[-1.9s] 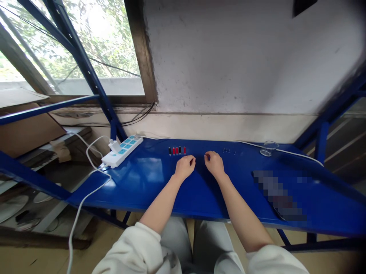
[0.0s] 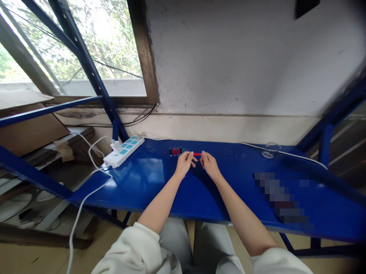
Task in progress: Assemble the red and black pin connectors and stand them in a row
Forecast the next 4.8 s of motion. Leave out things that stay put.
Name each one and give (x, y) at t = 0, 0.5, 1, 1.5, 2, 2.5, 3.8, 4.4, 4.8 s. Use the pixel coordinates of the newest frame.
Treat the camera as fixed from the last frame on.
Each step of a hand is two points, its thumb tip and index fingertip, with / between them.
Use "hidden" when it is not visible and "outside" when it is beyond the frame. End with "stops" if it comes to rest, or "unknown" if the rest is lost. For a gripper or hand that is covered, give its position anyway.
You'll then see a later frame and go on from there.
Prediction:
red pin connector: (197, 155) (192, 154) (192, 159) (196, 160) (207, 147) stops
black pin connector: (181, 150) (181, 150) (181, 150) (181, 150) (181, 150) (181, 150) hidden (191, 151) (197, 154)
clear plastic sleeve: hidden (199, 148) (195, 153) (199, 157) (210, 145) hidden (209, 145) stops
clear plastic sleeve: (181, 154) (181, 154) (181, 154) (181, 154) (181, 154) (181, 154) hidden (196, 151) hidden
left hand: (193, 152)/(194, 156) (189, 150)/(190, 155) (193, 153)/(195, 156) (195, 154)/(197, 155) (194, 159)/(195, 159) (196, 161)/(197, 162) (185, 156)/(180, 145) (188, 152)/(189, 150) (194, 154)/(194, 152)
right hand: (204, 152)/(203, 162) (206, 150)/(201, 154) (196, 158)/(194, 160) (194, 161)/(195, 164) (204, 149)/(206, 151) (205, 149)/(206, 150) (202, 151)/(202, 155) (201, 153)/(200, 156) (204, 150)/(204, 161)

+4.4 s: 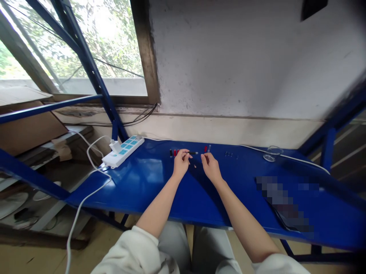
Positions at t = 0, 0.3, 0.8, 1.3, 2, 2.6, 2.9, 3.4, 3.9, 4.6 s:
black pin connector: (192, 153) (198, 156) (198, 156) (196, 155) (190, 153) (188, 154) (189, 155) (203, 154) (204, 150) (205, 150)
clear plastic sleeve: (197, 153) hidden hidden hidden (201, 159) (196, 159) (211, 154) (211, 151) stops
left hand: (188, 154)/(189, 151) (195, 156)/(195, 154) (195, 155)/(194, 154) (195, 155)/(193, 154) (194, 154)/(193, 151) (192, 153)/(191, 154) (194, 155)/(192, 155) (205, 156)/(204, 155) stops

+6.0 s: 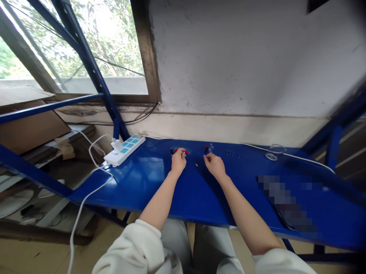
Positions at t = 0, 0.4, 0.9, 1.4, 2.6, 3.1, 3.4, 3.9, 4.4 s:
red pin connector: (186, 153) (199, 153) (199, 153) (198, 153) (192, 152) (201, 155) (205, 151) stops
clear plastic sleeve: hidden hidden hidden hidden (198, 155) (212, 153) stops
left hand: (183, 153)/(186, 150) (195, 154)/(195, 151) (196, 154)/(196, 152) (196, 153)/(195, 151) (196, 152)/(195, 154) (204, 157)/(202, 157) (206, 154)/(204, 154) (206, 154)/(205, 154) (190, 156)/(187, 146)
right hand: (205, 156)/(205, 160) (207, 151)/(205, 161) (206, 151)/(206, 160) (204, 153)/(203, 152) (202, 159)/(202, 158) (212, 156)/(212, 156) (212, 156)/(212, 155) (211, 156)/(212, 156) (212, 158)/(214, 158)

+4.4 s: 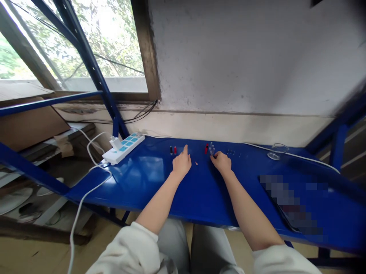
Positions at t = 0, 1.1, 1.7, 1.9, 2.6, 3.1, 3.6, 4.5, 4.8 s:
red pin connector: (175, 150) (198, 153) (196, 152) (197, 153) (190, 151) (204, 152) stops
clear plastic sleeve: (171, 154) (171, 154) (171, 154) (171, 154) (171, 154) (171, 154) (171, 154) (176, 151) (178, 151)
left hand: (189, 154)/(187, 144) (195, 151)/(195, 152) (193, 149)/(193, 149) (195, 151)/(195, 149) (194, 151)/(193, 151) (206, 155)/(204, 154) (206, 155)/(204, 155) (174, 148)/(169, 140) (174, 149)/(176, 146)
right hand: (212, 156)/(214, 157) (204, 150)/(202, 158) (201, 153)/(201, 154) (201, 153)/(201, 152) (211, 159)/(210, 158) (213, 160)/(214, 159) (212, 158)/(213, 159) (205, 159)/(209, 165) (204, 156)/(206, 162)

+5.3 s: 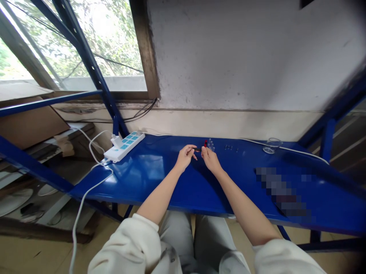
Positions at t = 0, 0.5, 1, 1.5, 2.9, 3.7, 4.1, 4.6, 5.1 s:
black pin connector: (197, 150) (197, 149) (196, 149) (194, 151) (198, 149) (190, 149) (188, 148) (202, 153) (203, 153)
clear plastic sleeve: hidden hidden hidden hidden hidden (198, 149) (196, 149) (215, 155) (213, 156)
left hand: (195, 150)/(196, 148) (195, 149)/(196, 147) (194, 148)/(195, 150) (191, 146)/(192, 156) (196, 149)/(197, 147) (190, 144)/(192, 150) (190, 144)/(189, 147) (205, 155)/(203, 155) (205, 157)/(202, 156)
right hand: (203, 147)/(202, 156) (203, 148)/(203, 156) (202, 148)/(202, 156) (200, 149)/(200, 157) (204, 147)/(202, 155) (200, 150)/(198, 153) (199, 152)/(199, 152) (214, 157)/(215, 158) (212, 158)/(214, 158)

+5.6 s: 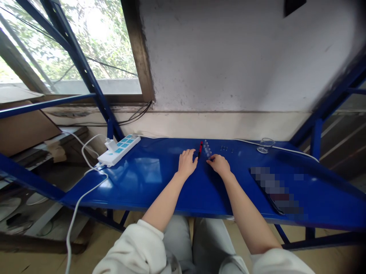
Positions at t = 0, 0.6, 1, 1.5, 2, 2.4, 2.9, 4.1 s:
black pin connector: (199, 155) (195, 156) (194, 153) (195, 153) (201, 155) (200, 155) (198, 155) (170, 152)
left hand: (197, 157)/(196, 150) (195, 157)/(197, 155) (195, 153)/(196, 152) (196, 152)/(197, 151) (201, 156)/(204, 153) (199, 154)/(199, 153) (198, 154)/(198, 154) (171, 155)/(170, 156)
right hand: (208, 160)/(210, 159) (208, 159)/(210, 161) (204, 160)/(205, 161) (204, 161)/(205, 161) (204, 159)/(205, 160) (201, 159)/(201, 159) (200, 159)/(200, 159) (212, 142)/(211, 143)

